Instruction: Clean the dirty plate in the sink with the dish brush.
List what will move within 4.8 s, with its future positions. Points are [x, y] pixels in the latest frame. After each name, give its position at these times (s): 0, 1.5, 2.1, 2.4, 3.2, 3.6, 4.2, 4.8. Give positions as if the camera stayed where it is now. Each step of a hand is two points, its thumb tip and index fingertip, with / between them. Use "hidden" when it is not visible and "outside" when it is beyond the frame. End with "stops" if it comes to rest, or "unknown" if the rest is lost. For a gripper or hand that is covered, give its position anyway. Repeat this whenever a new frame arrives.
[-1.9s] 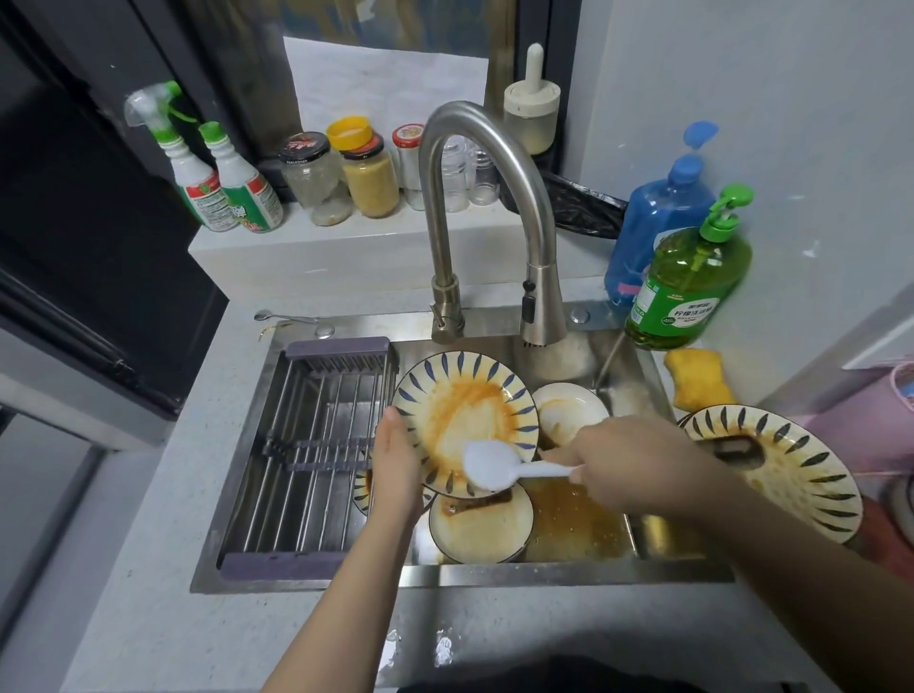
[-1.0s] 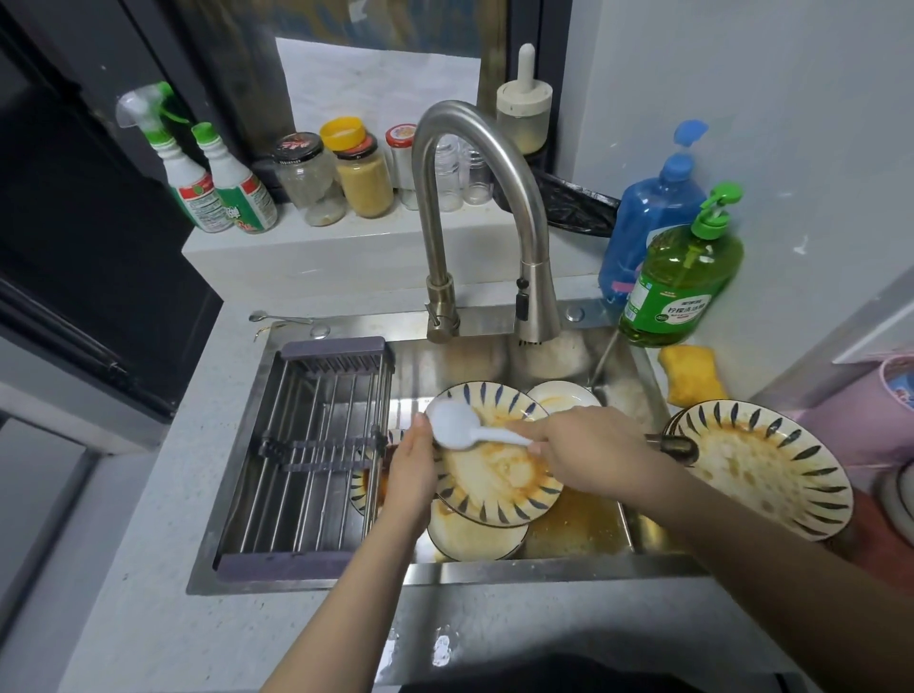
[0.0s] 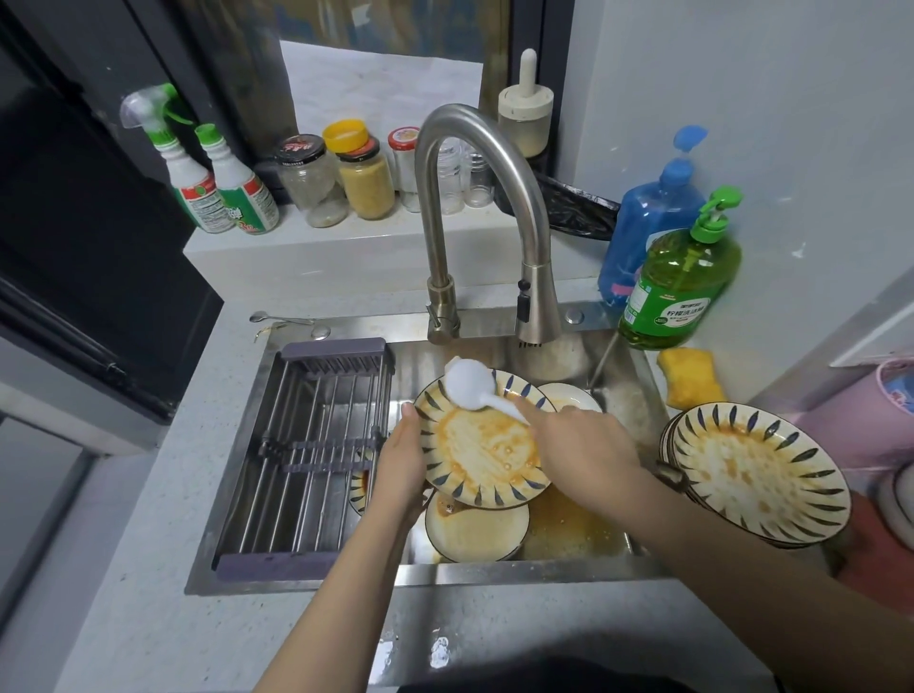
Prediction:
white dish brush with dark handle: [514, 410] [554, 419] [547, 466] [557, 412] [542, 408] [564, 423] [533, 436] [539, 433]
blue-striped plate: [483, 439] [477, 430] [478, 431] [488, 435] [508, 435] [474, 436] [462, 465] [477, 460]
left hand: [412, 395]/[447, 411] [413, 407]/[440, 413] [413, 398]/[444, 409] [418, 405]/[452, 418] [433, 404]/[468, 425] [407, 414]/[443, 425] [396, 447]/[437, 455] [494, 519]/[496, 461]
right hand: [546, 422]/[511, 383] [582, 416]/[559, 408] [561, 450]/[543, 457] [579, 404]/[555, 404] [556, 404]/[526, 401] [562, 424]/[543, 418] [512, 460]/[507, 440] [512, 445]/[517, 445]

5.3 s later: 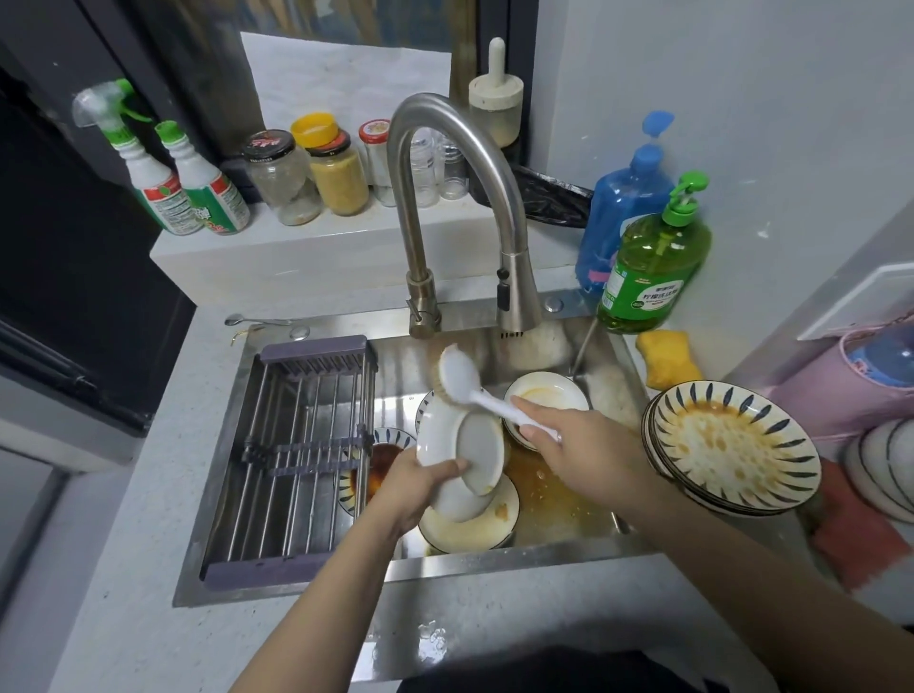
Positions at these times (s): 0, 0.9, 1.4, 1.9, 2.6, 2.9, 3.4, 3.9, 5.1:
white dish brush with dark handle: [526, 420] [517, 409] [510, 423] [519, 411] [516, 426] [503, 429] [492, 431] [508, 403] [532, 410]
blue-striped plate: [461, 453] [457, 454] [458, 452] [453, 448] [471, 481] [451, 462] [434, 453] [430, 444] [411, 429]
left hand: [472, 469]/[461, 453] [462, 471]/[458, 453] [460, 472]/[462, 449] [451, 466]/[453, 439] [450, 473]/[460, 458] [450, 467]/[446, 448] [434, 456]/[429, 447] [437, 462]/[425, 452] [383, 426]/[395, 416]
right hand: [527, 420]/[508, 393] [527, 406]/[512, 390] [525, 421]/[507, 400] [531, 409]/[510, 393] [500, 455]/[489, 401] [502, 423]/[477, 395] [506, 423]/[483, 398] [525, 402]/[501, 383] [538, 408]/[513, 394]

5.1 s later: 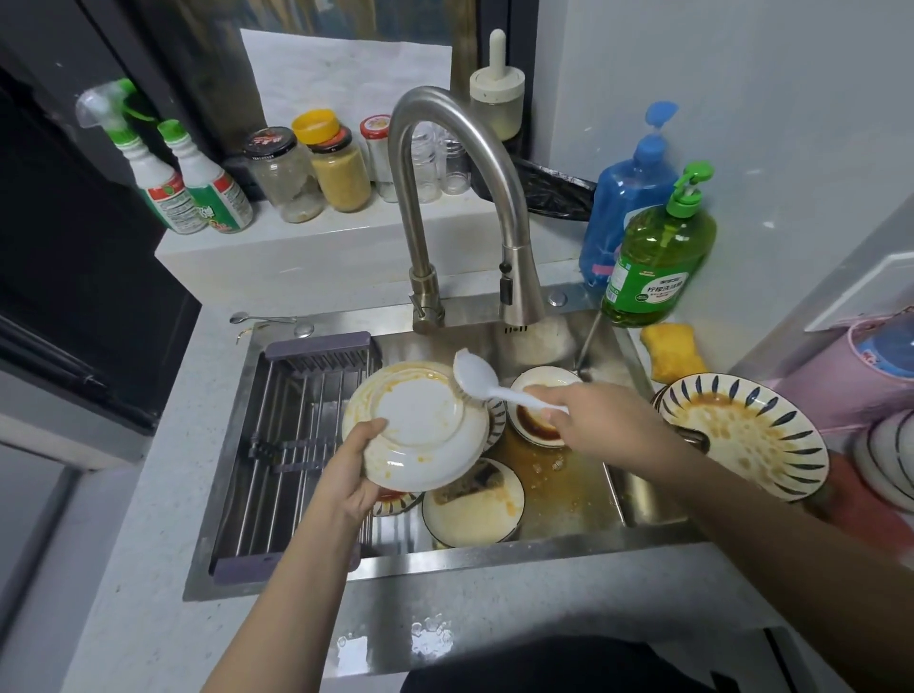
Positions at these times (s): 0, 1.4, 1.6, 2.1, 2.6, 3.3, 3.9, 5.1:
white dish brush with dark handle: [537, 404] [498, 438] [516, 417] [488, 453] [539, 413] [527, 407] [534, 403] [854, 497]
blue-striped plate: [416, 424] [398, 401] [401, 405] [403, 403] [408, 401] [433, 412] [459, 424] [720, 431]
left hand: [387, 421]/[400, 411] [403, 403]/[405, 396] [405, 404]/[406, 393] [402, 402]/[402, 400] [402, 400]/[406, 390] [416, 415]/[429, 405] [442, 417]/[456, 410] [678, 474]/[745, 446]
right hand: [543, 402]/[517, 388] [529, 433]/[497, 399] [540, 423]/[508, 385] [517, 456]/[485, 417] [550, 417]/[532, 385] [539, 400]/[519, 395] [554, 403]/[530, 395] [847, 478]/[815, 475]

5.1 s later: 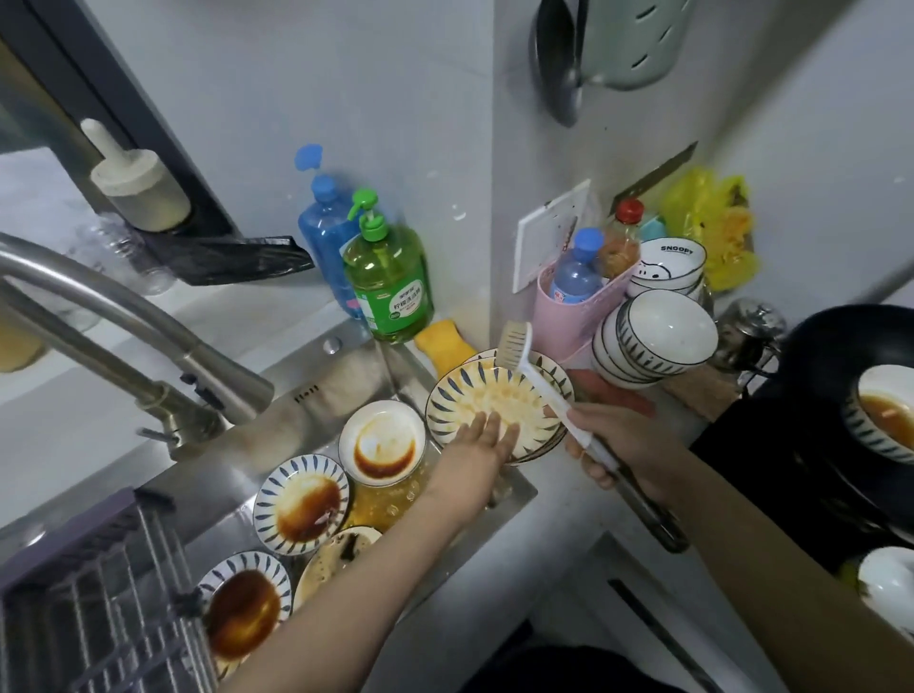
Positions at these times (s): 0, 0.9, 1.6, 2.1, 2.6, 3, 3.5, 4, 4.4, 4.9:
white dish brush with dark handle: [574, 423] [517, 436] [359, 528] [354, 537] [352, 534] [361, 529] [375, 502] [362, 483] [295, 510] [287, 528]
blue-striped plate: [496, 404] [516, 395] stops
cream plate with thin dark rim: [336, 564] [336, 564] [346, 581] [363, 589] [365, 591] [349, 573] [293, 515] [260, 498] [293, 511] [271, 524]
left hand: [477, 464]/[513, 410] [467, 441]/[457, 406] [296, 586]/[290, 600] [322, 640]/[326, 636] [317, 651]/[321, 642] [303, 626]/[311, 611] [249, 526]/[236, 533] [205, 497]/[199, 510] [196, 539]/[240, 535] [166, 553]/[208, 543]
right hand: [565, 410]/[545, 420] [504, 423]/[489, 425] [350, 520]/[341, 528] [343, 529]/[342, 536] [339, 526]/[342, 528] [349, 524]/[348, 527] [363, 500]/[360, 498] [359, 484]/[348, 476] [313, 503]/[273, 490] [302, 511]/[263, 510]

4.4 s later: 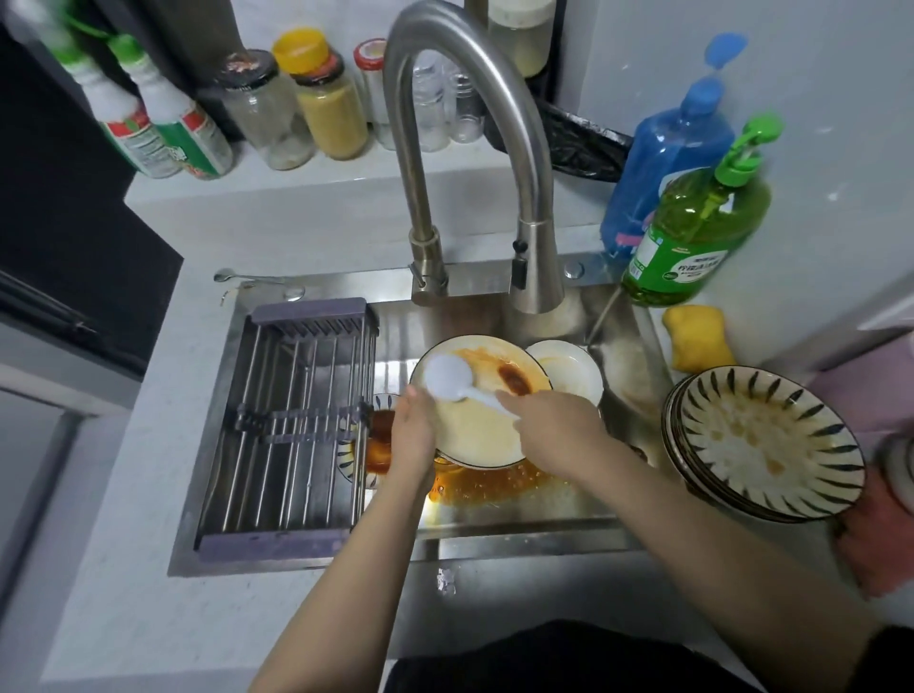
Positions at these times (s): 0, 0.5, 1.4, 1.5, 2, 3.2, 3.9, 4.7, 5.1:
white dish brush with dark handle: [504, 410] [500, 423] [553, 423] [535, 392] [504, 442] [498, 407] [549, 452] [533, 380] [522, 425]
cream plate with thin dark rim: [480, 402] [466, 407] [445, 388] [463, 398] [467, 389] [497, 411] [466, 401] [493, 415] [483, 410]
left hand: [411, 379]/[426, 391] [395, 378]/[412, 386] [377, 362]/[387, 359] [393, 364]/[417, 366] [392, 357]/[405, 361] [407, 360]/[445, 370] [400, 372]/[425, 378] [419, 365]/[444, 384] [409, 362]/[439, 375]
right hand: [525, 415]/[491, 380] [522, 419]/[484, 394] [571, 424]/[538, 408] [560, 401]/[525, 381] [523, 434]/[488, 413] [532, 409]/[488, 371] [550, 440]/[513, 437] [569, 382]/[521, 342] [533, 411]/[493, 394]

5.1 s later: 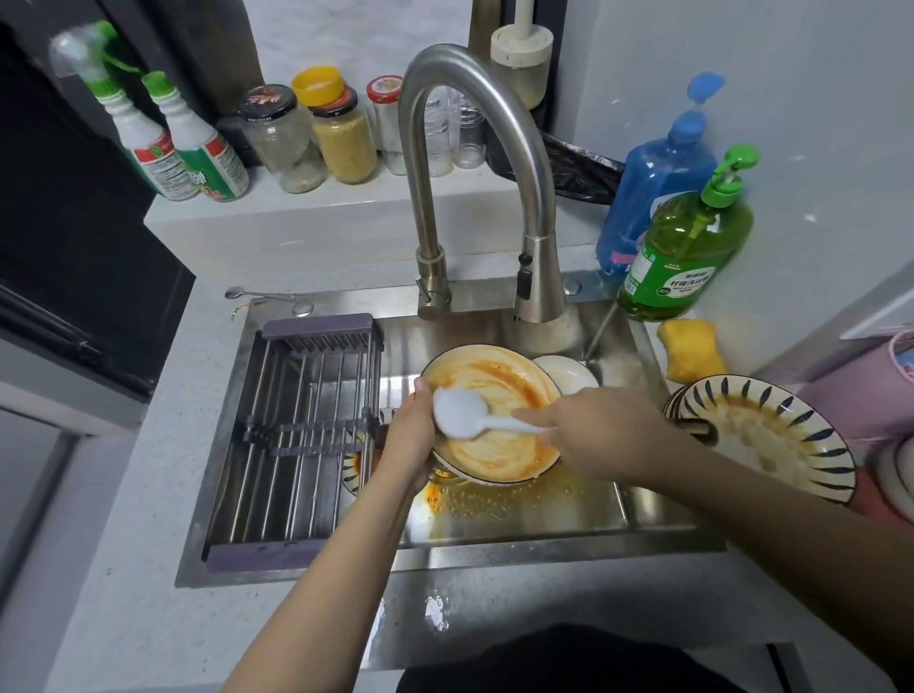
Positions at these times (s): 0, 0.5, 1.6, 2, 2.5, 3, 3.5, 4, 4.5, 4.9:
white dish brush with dark handle: [528, 427] [539, 397] [558, 390] [562, 390] [574, 416] [566, 411] [544, 440] [552, 402] [520, 421] [552, 401]
cream plate with thin dark rim: [491, 414] [489, 404] [490, 403] [465, 394] [486, 440] [493, 436] [466, 450] [463, 437] [455, 442] [464, 434]
left hand: [418, 371]/[445, 385] [415, 363]/[446, 384] [414, 365]/[450, 377] [397, 379]/[437, 386] [416, 416]/[454, 434] [496, 492]/[510, 437] [476, 464]/[466, 442] [478, 459]/[466, 437] [462, 455]/[458, 436] [471, 461]/[464, 430]
right hand: [539, 413]/[500, 399] [550, 389]/[510, 378] [575, 383]/[534, 370] [554, 396]/[544, 391] [545, 419]/[547, 422] [536, 420]/[538, 421] [551, 435]/[524, 403] [567, 401]/[540, 376] [537, 421]/[509, 388] [564, 400]/[540, 378]

